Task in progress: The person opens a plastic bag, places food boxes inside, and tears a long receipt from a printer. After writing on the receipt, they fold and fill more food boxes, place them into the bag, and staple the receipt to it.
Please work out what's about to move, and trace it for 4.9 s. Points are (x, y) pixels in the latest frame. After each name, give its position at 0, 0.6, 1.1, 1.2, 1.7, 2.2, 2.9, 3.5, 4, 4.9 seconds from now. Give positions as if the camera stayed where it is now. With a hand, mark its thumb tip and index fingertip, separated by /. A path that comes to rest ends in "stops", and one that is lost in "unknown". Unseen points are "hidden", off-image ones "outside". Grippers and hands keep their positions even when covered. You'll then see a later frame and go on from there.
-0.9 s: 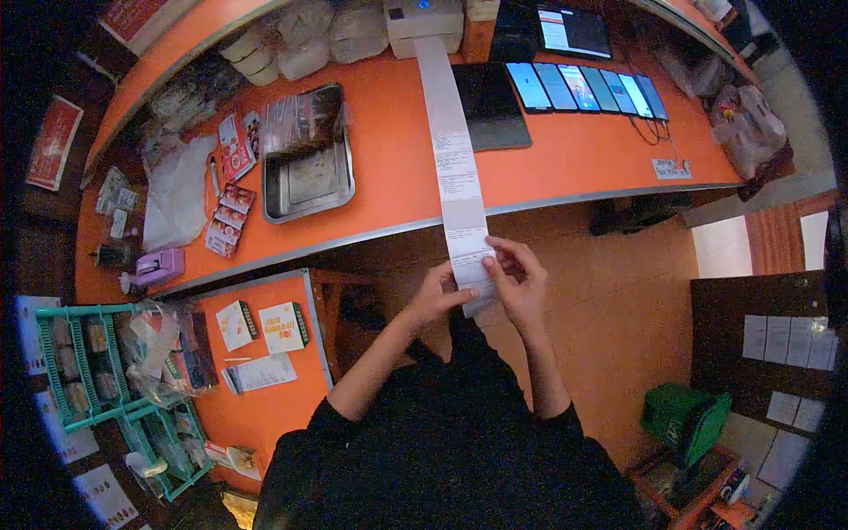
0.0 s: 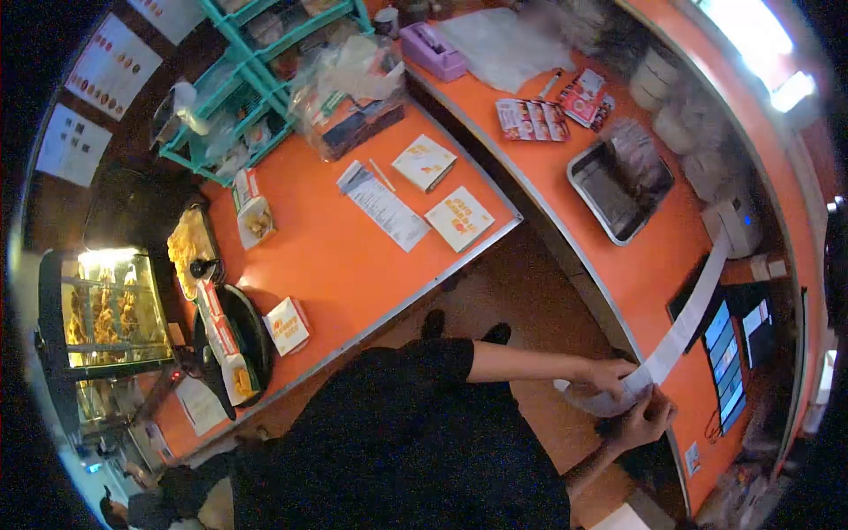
long printed receipt strip: (681, 333) (597, 289) stops
closed white food box with orange print: (286, 326) (286, 326) (290, 317) (294, 315) (313, 304) (313, 271) (350, 229) (336, 243) stops
clamshell box of round fried bites: (253, 217) (253, 217) (253, 217) (253, 217) (253, 217) (253, 217) (253, 217) (253, 217) (257, 222) (241, 243)
small orange sauce packet: hidden hidden hidden hidden hidden hidden hidden hidden (211, 124) (238, 242)
left hand: (618, 406)/(644, 390) (401, 348)/(403, 345) (301, 337)/(264, 304) (309, 334)/(274, 300) (329, 297)/(292, 278) (322, 251)/(291, 257) (343, 214)/(334, 215) (277, 237)/(249, 241) (264, 246)/(249, 252) (269, 274)/(246, 252)
right hand: (652, 390)/(657, 391) (338, 303)/(341, 294) (277, 308)/(271, 285) (289, 287)/(285, 270) (451, 45)/(460, 44) (458, 58)/(464, 55) (341, 211)/(350, 201) (240, 116)/(239, 109) (232, 116)/(238, 115) (269, 259)/(265, 242)

